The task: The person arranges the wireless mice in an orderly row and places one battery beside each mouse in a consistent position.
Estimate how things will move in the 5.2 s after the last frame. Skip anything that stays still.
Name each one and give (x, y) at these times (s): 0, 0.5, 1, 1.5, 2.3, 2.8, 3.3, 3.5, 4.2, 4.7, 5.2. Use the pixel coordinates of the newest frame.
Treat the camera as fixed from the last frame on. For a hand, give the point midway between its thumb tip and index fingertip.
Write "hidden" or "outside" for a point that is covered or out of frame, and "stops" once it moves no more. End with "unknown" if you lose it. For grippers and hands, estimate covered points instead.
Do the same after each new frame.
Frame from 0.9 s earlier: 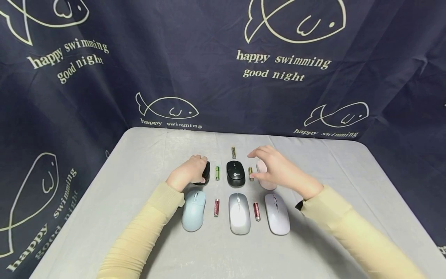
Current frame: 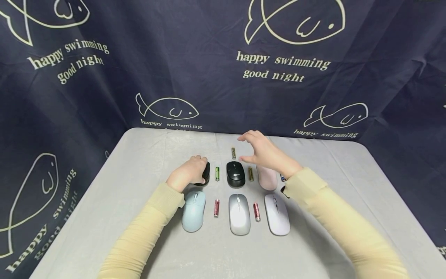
gold and black battery: (233, 153) (233, 153) (233, 153) (233, 153) (234, 151) (235, 150) (239, 149) (240, 148) (248, 146) (258, 152) (274, 164)
right hand: (244, 150) (241, 145) (239, 142) (239, 144) (235, 153) (237, 152) (240, 151) (241, 150) (249, 148) (261, 153) (277, 165)

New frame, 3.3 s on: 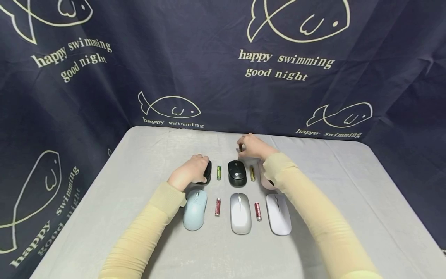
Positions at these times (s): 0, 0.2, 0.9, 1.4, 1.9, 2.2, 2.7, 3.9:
gold and black battery: (240, 148) (242, 147) (250, 146) (260, 151) (276, 164) (285, 174) (293, 193) hidden
right hand: (242, 150) (243, 150) (251, 147) (262, 152) (279, 164) (287, 176) (295, 194) unknown

